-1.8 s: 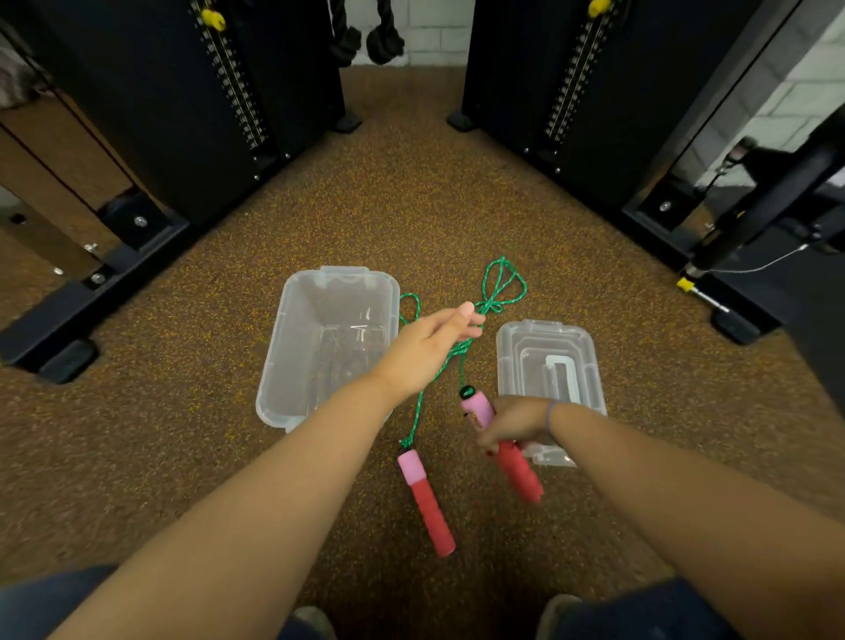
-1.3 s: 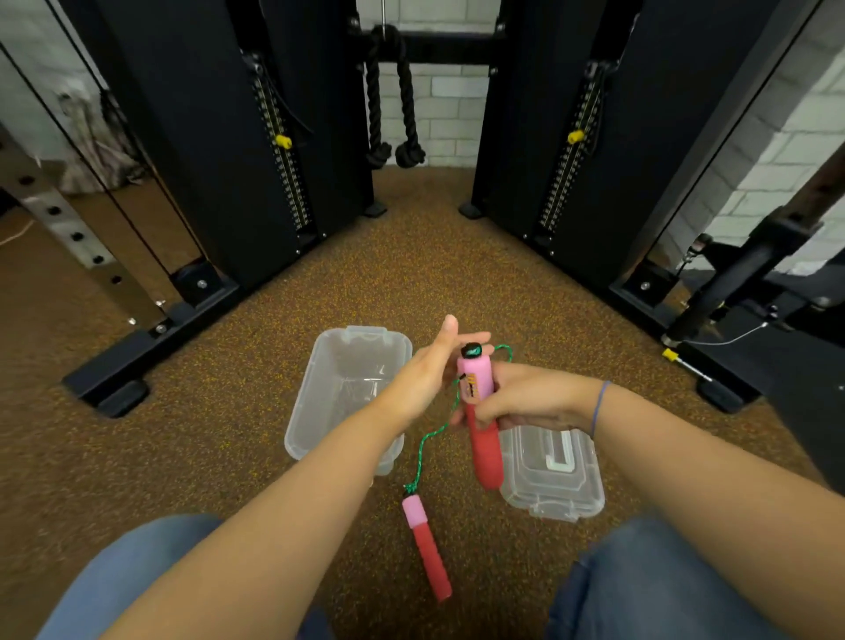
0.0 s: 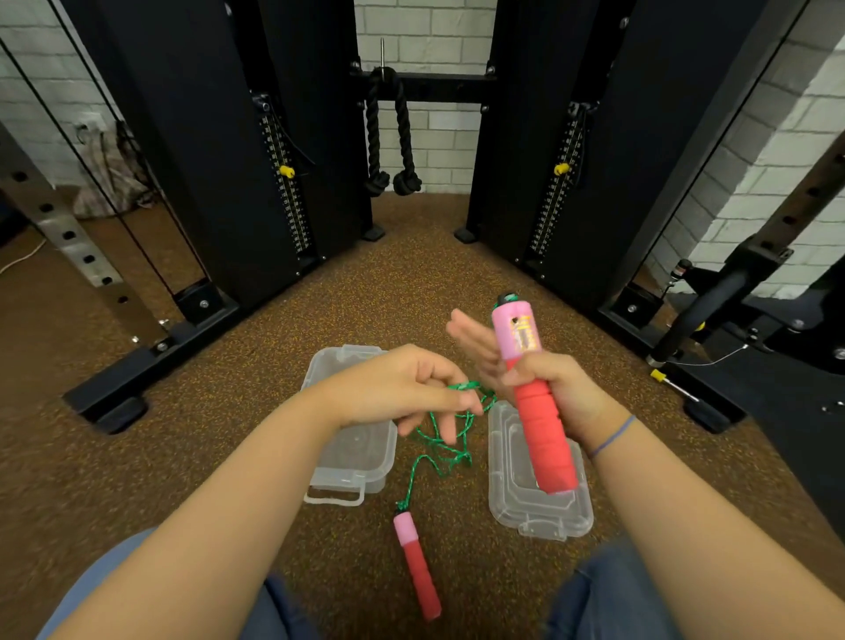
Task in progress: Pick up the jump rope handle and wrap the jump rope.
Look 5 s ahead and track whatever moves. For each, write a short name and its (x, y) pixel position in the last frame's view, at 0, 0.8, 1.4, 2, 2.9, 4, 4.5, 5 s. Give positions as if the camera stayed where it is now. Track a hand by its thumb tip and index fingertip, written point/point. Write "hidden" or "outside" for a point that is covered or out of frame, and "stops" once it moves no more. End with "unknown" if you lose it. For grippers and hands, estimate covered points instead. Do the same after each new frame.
green jump rope with red and pink handles: (475, 396) (470, 378) (502, 359) (500, 370) (536, 366) (483, 367) (476, 396) (507, 342)
left hand: (474, 398)/(481, 416) (452, 333)/(461, 352) (501, 387)/(495, 406) (495, 382)/(493, 391) (494, 376)/(511, 383) (487, 392)/(476, 419) (468, 336)/(452, 353) (488, 402)/(524, 396)
right hand: (508, 390)/(451, 322) (447, 406)/(399, 327) (527, 318)/(462, 286) (509, 405)/(457, 342) (566, 325)/(466, 300) (509, 413)/(441, 362) (481, 399)/(440, 386) (552, 301)/(509, 305)

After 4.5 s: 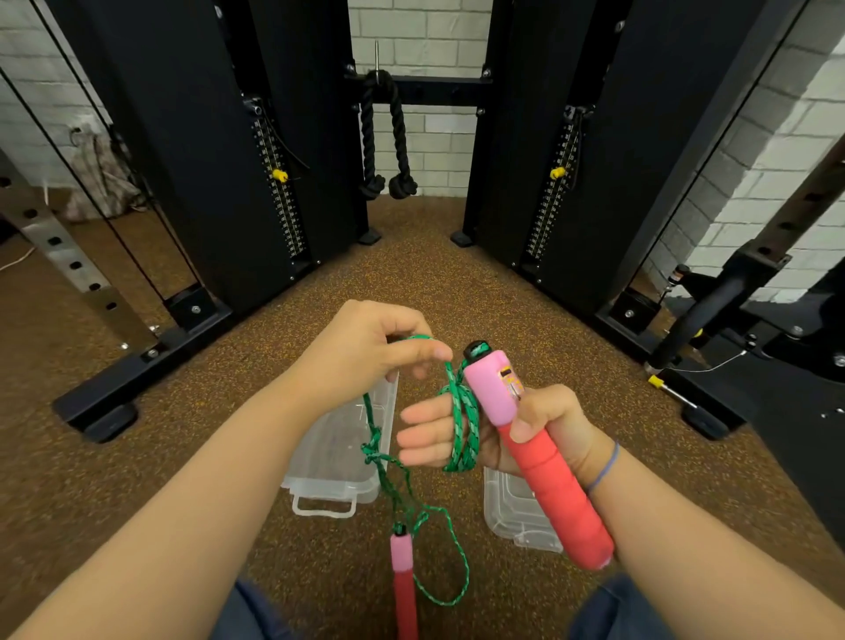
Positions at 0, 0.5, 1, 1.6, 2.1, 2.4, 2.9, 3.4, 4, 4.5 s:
green jump rope with red and pink handles: (462, 416) (496, 357) (466, 368) (460, 407) (455, 419) (483, 383) (534, 296) (472, 347) (429, 436) (476, 342)
left hand: (456, 351)/(439, 368) (477, 419)/(515, 413) (455, 402)/(489, 460) (452, 376)/(434, 432) (439, 365)/(422, 394) (443, 368)/(426, 396) (464, 402)/(461, 441) (440, 380)/(484, 409) (406, 327)/(379, 372) (452, 413)/(462, 444)
right hand: (469, 416)/(427, 402) (544, 313)/(501, 315) (507, 416)/(430, 327) (493, 433)/(437, 420) (462, 399)/(404, 426) (492, 373)/(426, 334) (560, 297)/(521, 274) (499, 405)/(445, 313) (475, 457)/(408, 436) (498, 336)/(432, 321)

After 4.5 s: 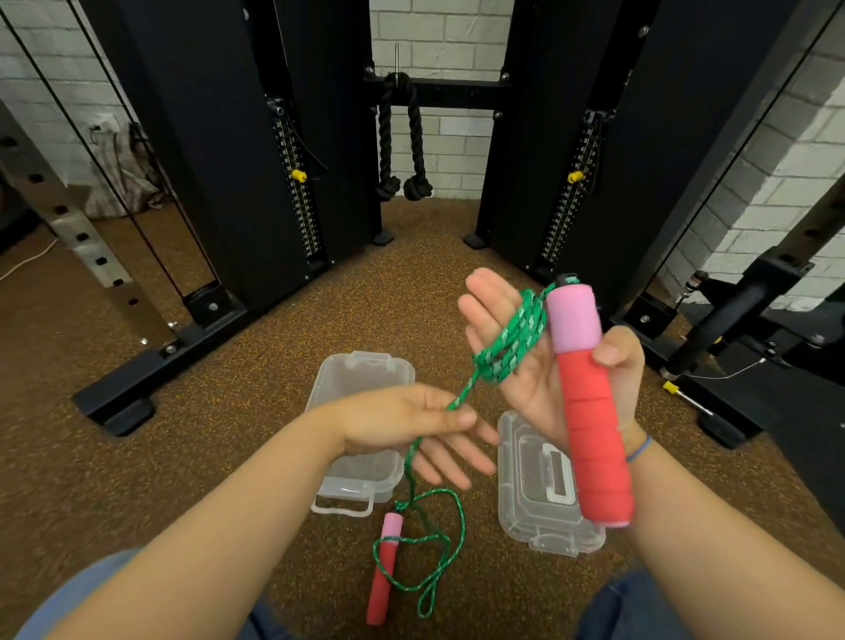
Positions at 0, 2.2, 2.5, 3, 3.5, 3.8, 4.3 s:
green jump rope with red and pink handles: (510, 343) (505, 356) (505, 346) (533, 348) (494, 419) (480, 444) (506, 387)
left hand: (488, 413)/(497, 445) (492, 429)/(527, 406) (492, 445)/(532, 404) (467, 427)/(507, 415) (471, 383)/(471, 415) (452, 341)/(435, 380) (480, 423)/(506, 397)
right hand: (530, 338)/(462, 322) (541, 368)/(525, 356) (554, 354)/(461, 303) (575, 347)/(494, 308) (518, 421)/(501, 412) (546, 459)/(480, 431) (571, 407)/(510, 364)

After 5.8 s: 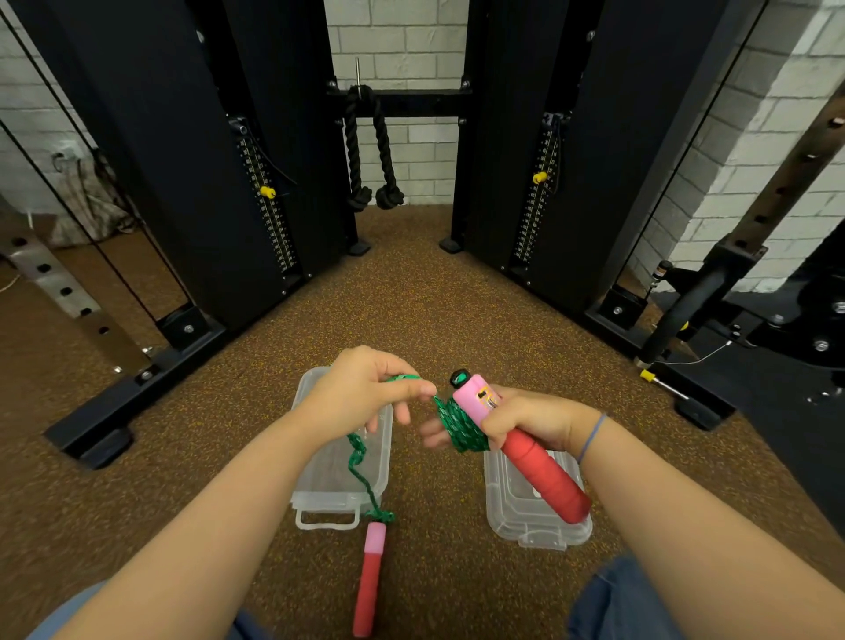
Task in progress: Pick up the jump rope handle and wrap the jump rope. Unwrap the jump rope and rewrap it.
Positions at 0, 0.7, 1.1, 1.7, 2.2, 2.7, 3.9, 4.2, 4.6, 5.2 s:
green jump rope with red and pink handles: (459, 425) (477, 369) (503, 326) (556, 309) (570, 306) (574, 301) (630, 296) (628, 295) (530, 316) (520, 318)
left hand: (434, 384)/(431, 396) (427, 387)/(426, 412) (425, 402)/(420, 424) (417, 413)/(419, 410) (403, 386)/(417, 403) (390, 372)/(376, 388) (364, 367)/(344, 400) (309, 320)/(304, 333) (391, 410)/(393, 380) (431, 400)/(438, 374)
right hand: (493, 449)/(437, 441) (514, 366)/(442, 332) (547, 340)/(470, 310) (599, 319)/(543, 268) (606, 322)/(572, 265) (528, 341)/(538, 316) (594, 315)/(619, 320) (589, 318)/(612, 322) (490, 349)/(502, 325) (479, 352)/(493, 349)

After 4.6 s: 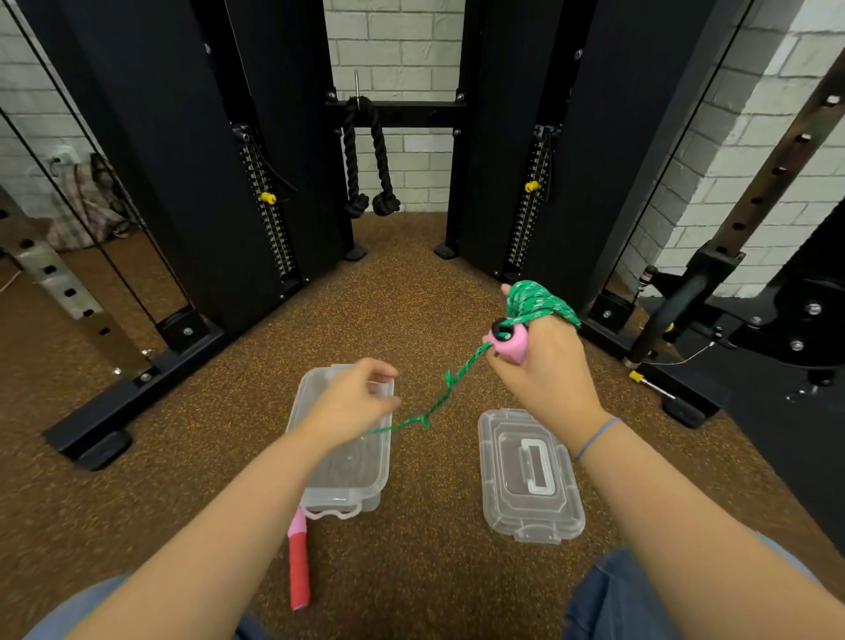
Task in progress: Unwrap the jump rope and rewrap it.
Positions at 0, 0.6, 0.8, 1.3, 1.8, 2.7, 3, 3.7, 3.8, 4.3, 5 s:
green jump rope with red and pink handles: (526, 311) (517, 314) (515, 322) (562, 319) (587, 331) (543, 348) (528, 352) (467, 377) (468, 376) (458, 404) (450, 393)
clear plastic box: (341, 446) (341, 446) (341, 446) (341, 446) (372, 442) (395, 452) stops
left hand: (395, 402)/(396, 375) (434, 391)/(441, 367) (418, 391)/(435, 367) (410, 384)/(426, 407) (355, 390)/(355, 434) (328, 345)/(342, 345) (325, 403)/(310, 378) (467, 400)/(464, 377) (459, 389)/(457, 381) (445, 368)/(446, 364) (417, 402)/(425, 407)
right hand: (489, 343)/(500, 321) (478, 346)/(492, 343) (478, 346)/(487, 321) (533, 319)/(546, 302) (561, 329)/(575, 331) (517, 344)/(524, 344) (505, 353)/(507, 348) (458, 392)/(457, 381) (469, 396)/(452, 380) (483, 421)/(434, 395) (486, 408)/(419, 371)

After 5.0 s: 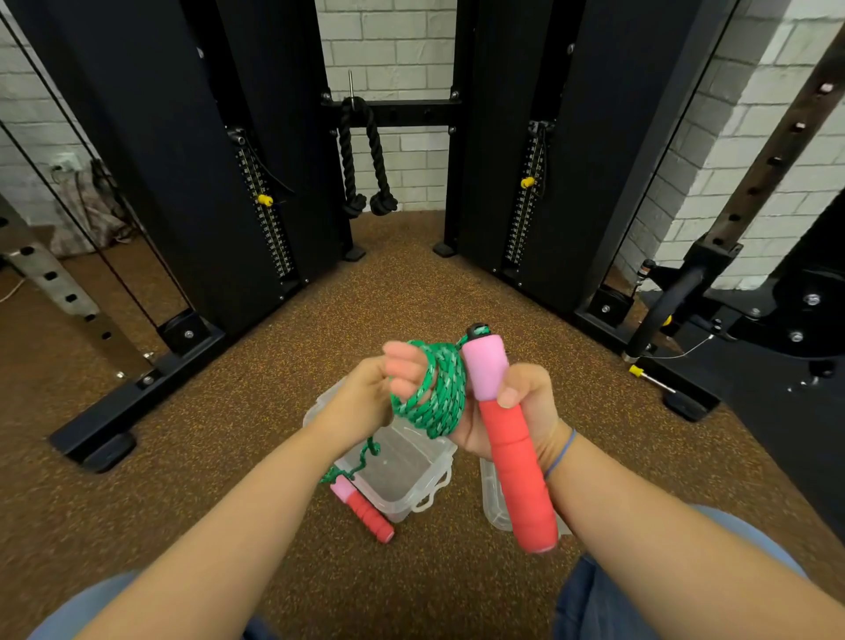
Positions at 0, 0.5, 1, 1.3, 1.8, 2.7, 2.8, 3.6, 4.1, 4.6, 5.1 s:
green jump rope with red and pink handles: (438, 389) (484, 334) (473, 344) (448, 377) (435, 432) (441, 408) (442, 411) (467, 335) (447, 366) (437, 394) (425, 427)
left hand: (409, 399)/(414, 403) (436, 380)/(418, 424) (430, 414)/(413, 442) (437, 437)/(404, 455) (425, 422)/(404, 390) (435, 361)/(416, 361) (432, 359)/(422, 362) (443, 417)/(470, 393) (423, 388)/(413, 377) (430, 395)/(424, 391) (418, 373)/(420, 388)
right hand: (472, 403)/(407, 368) (501, 348)/(442, 294) (495, 381)/(441, 309) (474, 414)/(416, 354) (477, 476)/(408, 456) (481, 429)/(451, 420) (476, 435)/(435, 410) (497, 355)/(443, 295) (484, 398)/(421, 326) (484, 434)/(481, 424) (469, 468)/(393, 446)

